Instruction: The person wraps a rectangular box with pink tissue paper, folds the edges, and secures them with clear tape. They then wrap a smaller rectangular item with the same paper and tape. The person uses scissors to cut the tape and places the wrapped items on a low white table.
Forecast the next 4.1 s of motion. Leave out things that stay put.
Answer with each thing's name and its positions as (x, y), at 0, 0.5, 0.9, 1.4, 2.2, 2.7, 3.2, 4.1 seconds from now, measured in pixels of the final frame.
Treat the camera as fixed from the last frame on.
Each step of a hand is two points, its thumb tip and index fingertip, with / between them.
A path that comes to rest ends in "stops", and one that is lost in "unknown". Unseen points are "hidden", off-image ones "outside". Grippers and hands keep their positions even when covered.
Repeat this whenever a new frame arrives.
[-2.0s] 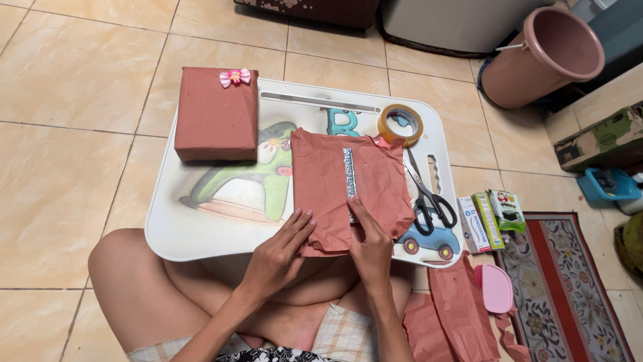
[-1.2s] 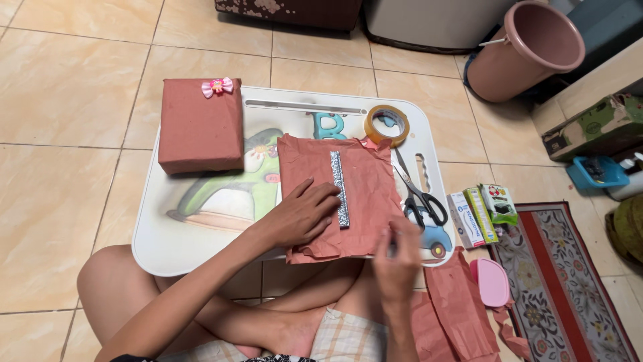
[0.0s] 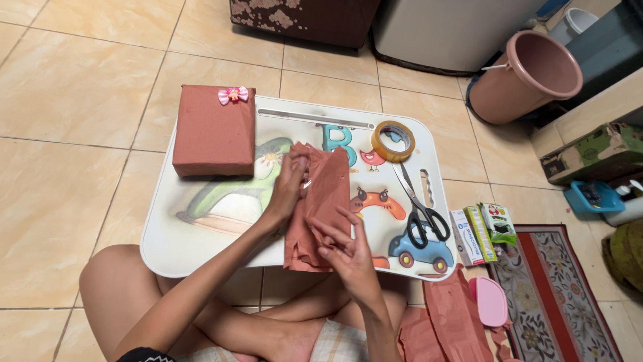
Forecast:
left hand: (304, 162)/(306, 157) (309, 173)/(300, 146) (305, 172)/(298, 147) (314, 162)/(300, 142) (304, 158)/(311, 136) (307, 197)/(318, 178) (286, 233)/(292, 214) (284, 223)/(286, 211)
right hand: (323, 249)/(337, 210) (313, 252)/(318, 220) (319, 250)/(317, 229) (324, 253)/(316, 232) (287, 255)/(303, 213) (344, 235)/(351, 207) (337, 248)/(344, 210) (334, 257)/(312, 238)

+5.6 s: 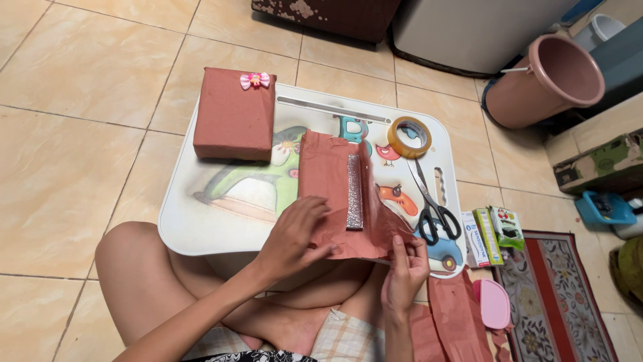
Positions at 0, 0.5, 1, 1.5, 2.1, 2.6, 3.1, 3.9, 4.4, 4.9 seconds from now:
pink tissue paper sheet: (344, 198) (339, 201) (336, 201) (338, 201) (326, 200) (330, 200) stops
left hand: (335, 246)/(325, 206) (317, 227)/(327, 202) (329, 209)/(343, 204) (330, 207)/(347, 204) (279, 191)/(288, 188) (315, 195)/(321, 192) (338, 206)/(342, 203) (351, 210)/(369, 202) (347, 210)/(350, 168) (351, 213)/(349, 172)
right hand: (399, 237)/(403, 235) (375, 232)/(378, 213) (380, 232)/(385, 209) (385, 231)/(389, 212) (330, 247)/(310, 212) (315, 264)/(321, 236) (351, 259)/(342, 248) (354, 256)/(342, 233) (337, 255)/(334, 243) (324, 272)/(337, 251)

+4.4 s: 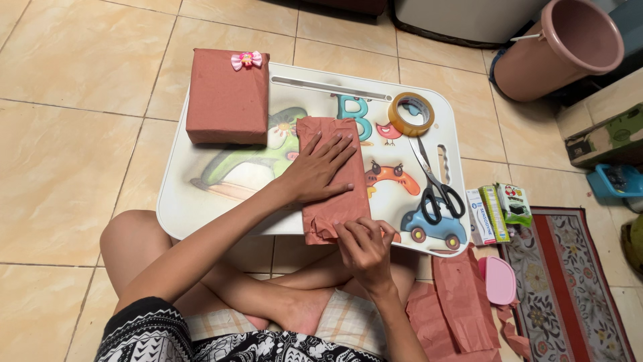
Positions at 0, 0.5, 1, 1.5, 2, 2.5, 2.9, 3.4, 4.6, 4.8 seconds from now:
roll of clear yellowish tape: (411, 114) (411, 114) (411, 114) (411, 114) (411, 114) (411, 114) (411, 114) (411, 114) (382, 106) (373, 122)
left hand: (351, 188)/(352, 145) (355, 191)/(352, 149) (357, 201)/(356, 175) (318, 247)/(302, 233) (310, 230)/(308, 218) (343, 185)/(346, 155) (348, 185)/(348, 153) (345, 188)/(348, 154) (337, 157)/(347, 136) (338, 162)/(336, 141)
right hand: (341, 233)/(338, 222) (329, 251)/(341, 230) (358, 175)/(350, 159) (341, 190)/(347, 162) (342, 190)/(348, 162) (347, 186)/(355, 162) (360, 182)/(371, 154) (346, 184)/(359, 154) (393, 138)/(390, 122) (371, 157)/(373, 142)

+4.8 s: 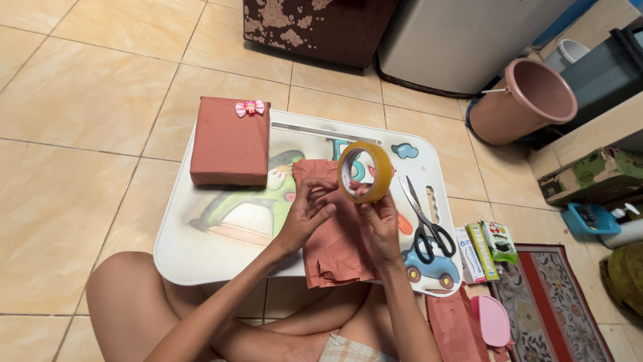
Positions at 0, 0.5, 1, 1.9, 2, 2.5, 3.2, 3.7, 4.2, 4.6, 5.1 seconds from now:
roll of clear yellowish tape: (365, 172) (334, 195) (334, 210) (327, 212) (327, 213) (326, 213) (329, 209) (331, 208) (332, 220) (325, 227) (325, 242)
left hand: (332, 208)/(329, 187) (337, 227)/(334, 194) (344, 245)/(342, 225) (337, 247)/(335, 235) (338, 246)/(335, 237) (328, 244)/(337, 232) (334, 243)/(341, 230) (338, 241)/(347, 226) (348, 248)/(342, 238) (348, 256)/(334, 249) (347, 258)/(326, 240)
right hand: (364, 203)/(365, 189) (333, 230)/(333, 222) (365, 230)/(371, 218) (355, 235)/(357, 226) (354, 236)/(358, 227) (355, 237)/(357, 229) (359, 238)/(363, 231) (365, 236)/(371, 226) (364, 233)/(374, 228) (359, 243)/(368, 237) (363, 244)/(367, 241)

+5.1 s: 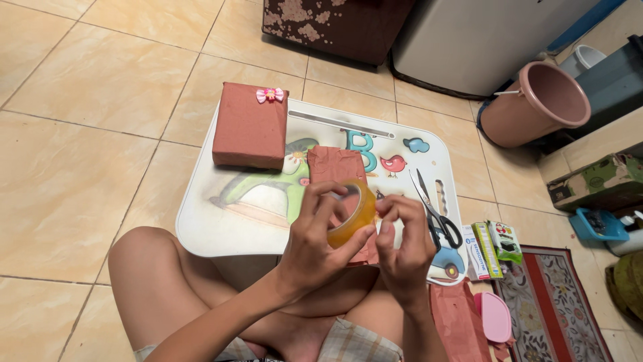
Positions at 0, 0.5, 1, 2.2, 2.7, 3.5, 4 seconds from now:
roll of clear yellowish tape: (348, 213) (335, 222) (328, 244) (316, 270) (314, 266) (300, 239) (296, 222)
left hand: (366, 231)/(348, 212) (349, 242)/(338, 192) (345, 234)/(351, 209) (305, 241)/(308, 236) (298, 210)/(305, 209) (308, 233)/(312, 194) (305, 216)/(312, 181)
right hand: (383, 218)/(388, 216) (372, 204)/(377, 204) (377, 198)/(377, 198) (310, 303)/(312, 291) (311, 275)/(303, 279) (422, 244)/(428, 231) (432, 239)/(444, 217)

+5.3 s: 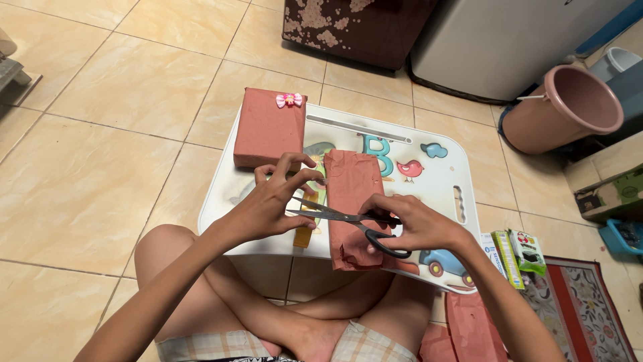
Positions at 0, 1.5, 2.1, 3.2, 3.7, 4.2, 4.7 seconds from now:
roll of clear yellowish tape: (305, 218) (307, 216) (309, 218) (420, 208) stops
black-handled scissors: (355, 219) (450, 211) stops
left hand: (315, 229)/(323, 181) (313, 229)/(322, 170) (315, 230)/(320, 172) (347, 217)/(361, 195) (355, 218)/(366, 199) (366, 212)/(376, 192) (343, 184)/(337, 158)
right hand: (373, 241)/(365, 219) (451, 234)/(464, 217) (306, 257)/(315, 232) (400, 219)/(409, 202) (375, 216)/(374, 211) (384, 241)/(383, 239) (427, 233)/(427, 227)

